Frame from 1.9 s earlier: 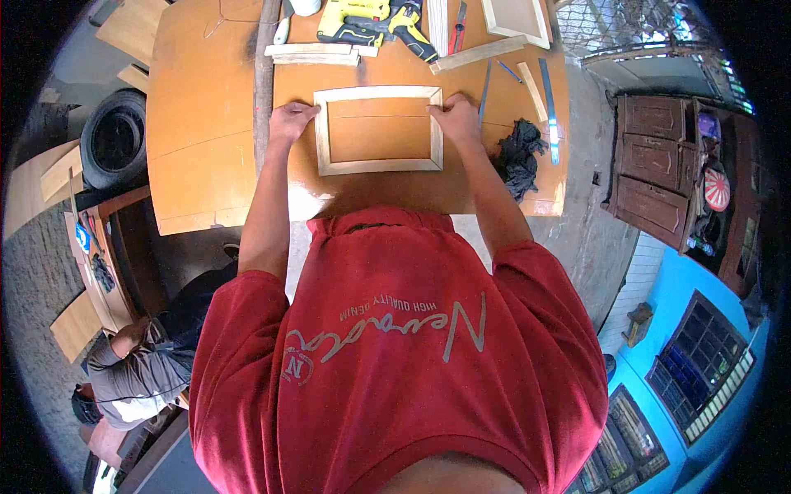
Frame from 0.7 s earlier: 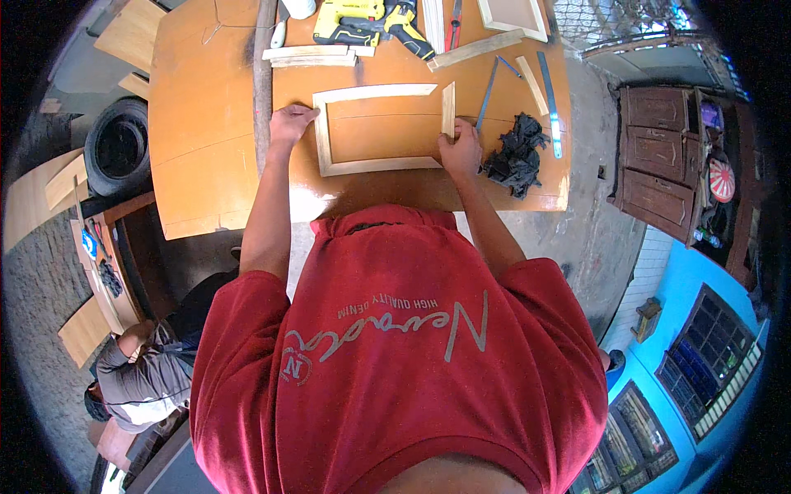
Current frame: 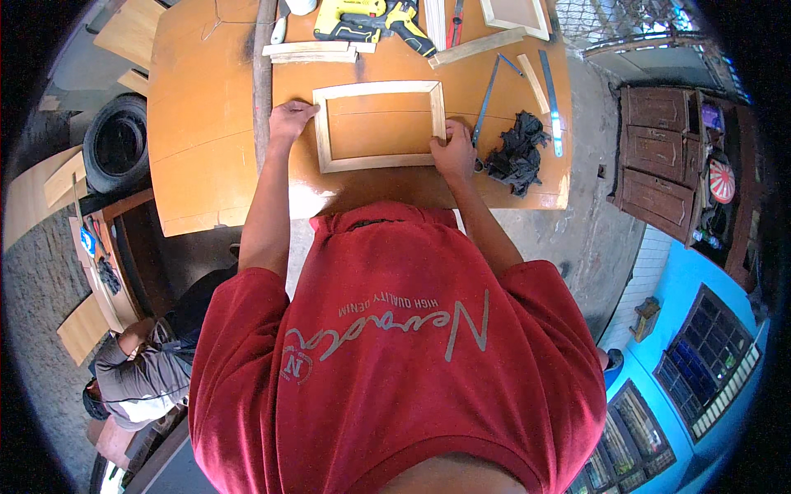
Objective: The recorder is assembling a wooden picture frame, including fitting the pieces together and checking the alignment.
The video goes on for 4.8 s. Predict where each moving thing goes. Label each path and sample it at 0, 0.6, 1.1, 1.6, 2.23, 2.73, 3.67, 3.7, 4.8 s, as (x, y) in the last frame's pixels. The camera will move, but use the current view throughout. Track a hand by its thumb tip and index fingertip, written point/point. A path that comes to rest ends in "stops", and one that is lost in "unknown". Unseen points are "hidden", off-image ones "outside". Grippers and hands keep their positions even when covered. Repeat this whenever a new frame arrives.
short mitered wooden strip: (439, 120) (437, 119) (438, 120) (438, 120) (438, 120) (438, 120) (452, 117) stops
left hand: (316, 109)/(307, 112) (317, 108)/(307, 112) (324, 176)/(320, 162) (325, 176)/(324, 168) stops
right hand: (433, 139)/(447, 124) (444, 147)/(453, 133) (449, 162)/(448, 149) (441, 163)/(441, 152) (443, 165)/(443, 153) (443, 165)/(443, 151) (443, 103)/(469, 85) (448, 101)/(475, 84) (456, 134)/(463, 125)

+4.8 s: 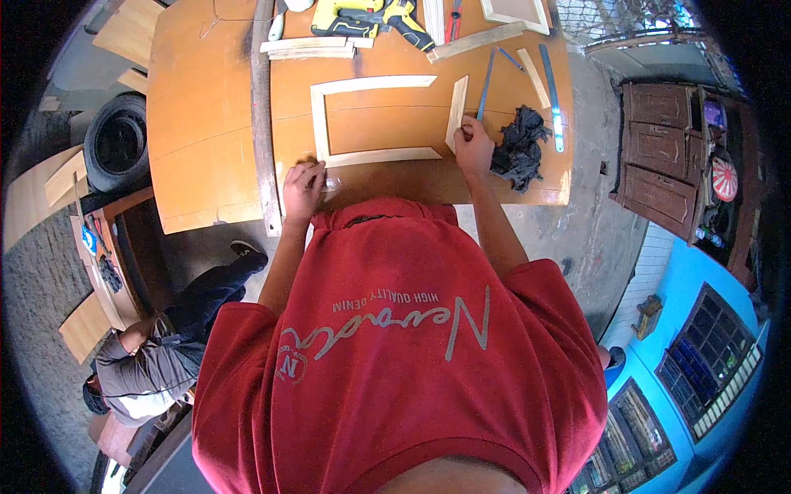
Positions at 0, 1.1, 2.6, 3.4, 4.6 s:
short mitered wooden strip: (456, 114) (437, 116) stops
right hand: (456, 129)/(463, 121) (440, 142)/(447, 129) (438, 161)/(443, 140) stops

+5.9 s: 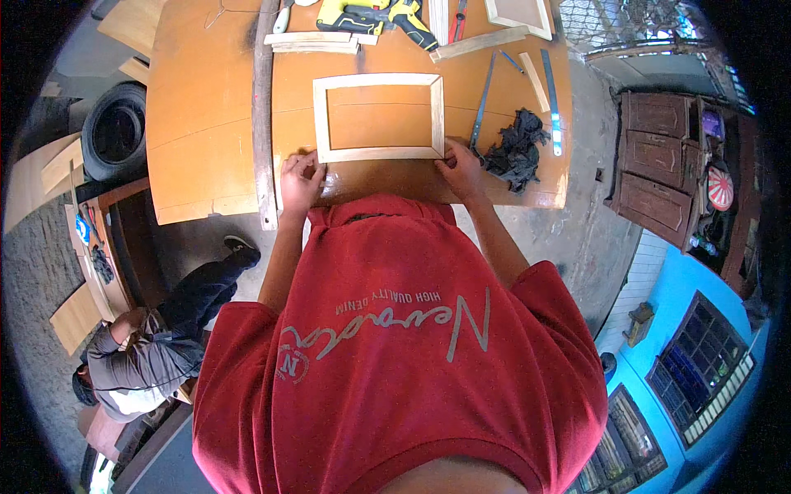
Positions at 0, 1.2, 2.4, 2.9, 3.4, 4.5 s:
long mitered wooden strip: (377, 79) (377, 79) (377, 79) (376, 81) (387, 63) (249, 231)
red-handled knife: (459, 20) (459, 20) (459, 20) (459, 20) (460, 19) (350, 139)
left hand: (322, 165)/(318, 153) (319, 166)/(312, 152) (326, 147)/(325, 147) (406, 95)/(406, 77) (422, 66)/(422, 51) (246, 207)/(263, 206)
right hand: (437, 161)/(442, 139) (445, 157)/(454, 140) (440, 192)/(450, 210) (439, 191)/(449, 208) (457, 33)/(457, 38) (350, 140)/(352, 152)

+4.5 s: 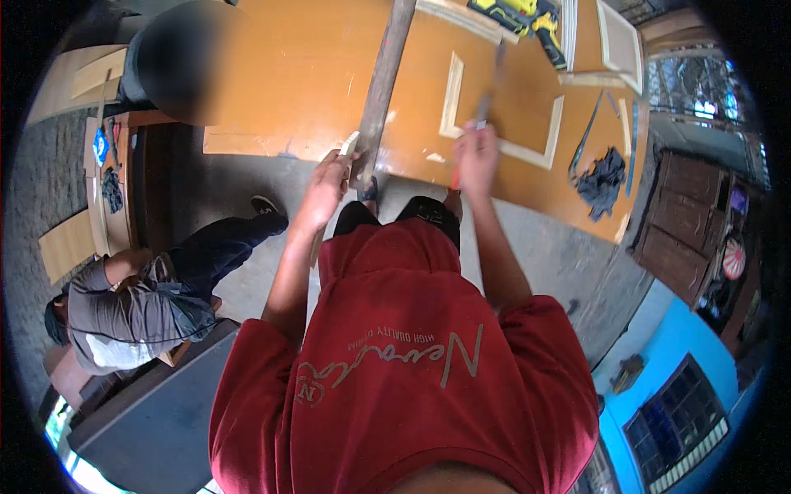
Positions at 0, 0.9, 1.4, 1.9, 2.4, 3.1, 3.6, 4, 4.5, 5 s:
long mitered wooden strip: (331, 185) (308, 166) (310, 170) stops
red-handled knife: (477, 123) (372, 151) stops
left hand: (340, 157)/(356, 163) (363, 151)/(351, 141) (362, 153)/(352, 145) stops
right hand: (469, 125)/(466, 138) (374, 152)/(379, 158) (375, 157)/(380, 163) (375, 156)/(380, 162) (376, 155)/(380, 159) (376, 153)/(381, 158) (375, 154)/(380, 157) (374, 151)/(380, 154) (374, 155)/(380, 158) (376, 155)/(380, 162)

